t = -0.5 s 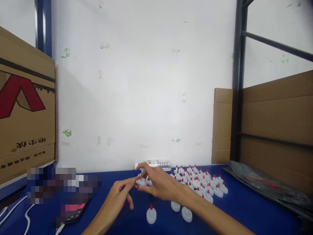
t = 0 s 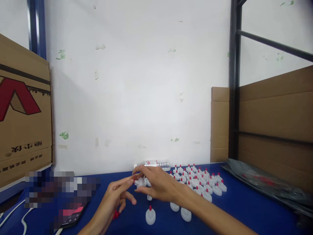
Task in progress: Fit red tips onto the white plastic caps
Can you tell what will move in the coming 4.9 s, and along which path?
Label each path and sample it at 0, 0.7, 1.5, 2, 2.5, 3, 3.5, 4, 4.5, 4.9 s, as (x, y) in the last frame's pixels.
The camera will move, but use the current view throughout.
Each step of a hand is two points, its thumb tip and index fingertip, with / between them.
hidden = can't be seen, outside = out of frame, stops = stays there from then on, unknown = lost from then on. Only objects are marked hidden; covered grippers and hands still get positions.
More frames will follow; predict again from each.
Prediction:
white plastic cap: (140, 182) (136, 192) (162, 180) hidden hidden hidden hidden hidden hidden hidden
small red tip: (134, 181) (130, 191) hidden hidden hidden hidden hidden hidden hidden hidden
white plastic cap: hidden hidden (151, 182) (149, 181) (146, 180) (139, 182) (138, 180) (135, 184) (132, 191) (120, 182)
small red tip: hidden hidden hidden hidden hidden hidden (133, 177) (128, 183) hidden hidden
left hand: (136, 178)/(140, 177) (133, 189)/(141, 191) (126, 200)/(122, 205) (123, 201)/(123, 206) (124, 203)/(125, 207) (134, 176)/(135, 176) (135, 177)/(135, 176) (129, 183)/(137, 175) (136, 191)/(143, 186) (129, 182)/(128, 180)
right hand: (137, 193)/(132, 173) (131, 199)/(125, 189) (156, 175)/(159, 175) (148, 181)/(152, 184) (145, 183)/(142, 178) (139, 190)/(133, 183) (141, 183)/(138, 182) (135, 190)/(133, 185) (132, 196)/(130, 188) (145, 179)/(141, 175)

